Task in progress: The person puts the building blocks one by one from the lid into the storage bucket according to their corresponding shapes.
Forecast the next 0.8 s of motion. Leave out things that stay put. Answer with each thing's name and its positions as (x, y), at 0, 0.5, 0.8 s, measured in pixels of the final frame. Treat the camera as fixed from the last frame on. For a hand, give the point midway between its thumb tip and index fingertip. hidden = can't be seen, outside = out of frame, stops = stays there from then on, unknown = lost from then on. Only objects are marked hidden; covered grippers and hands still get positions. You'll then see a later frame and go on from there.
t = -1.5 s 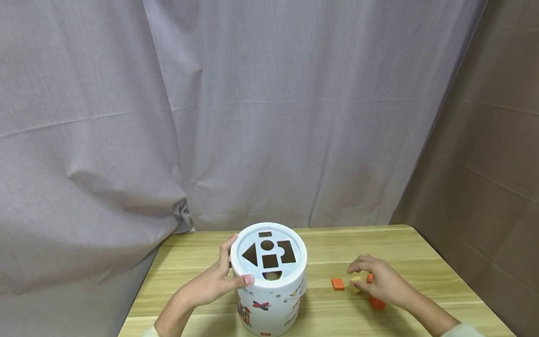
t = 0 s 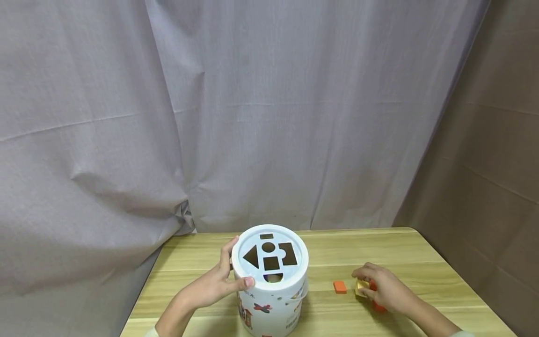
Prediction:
yellow block: (362, 287) (357, 277) (352, 271)
right hand: (362, 283) (358, 276) (356, 270)

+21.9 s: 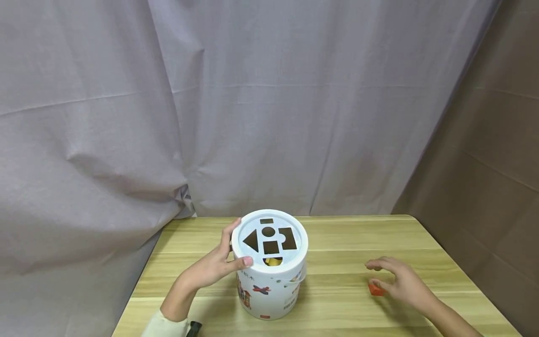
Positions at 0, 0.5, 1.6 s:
orange cube block: (376, 287) (377, 286) (354, 255)
right hand: (374, 273) (381, 286) (362, 256)

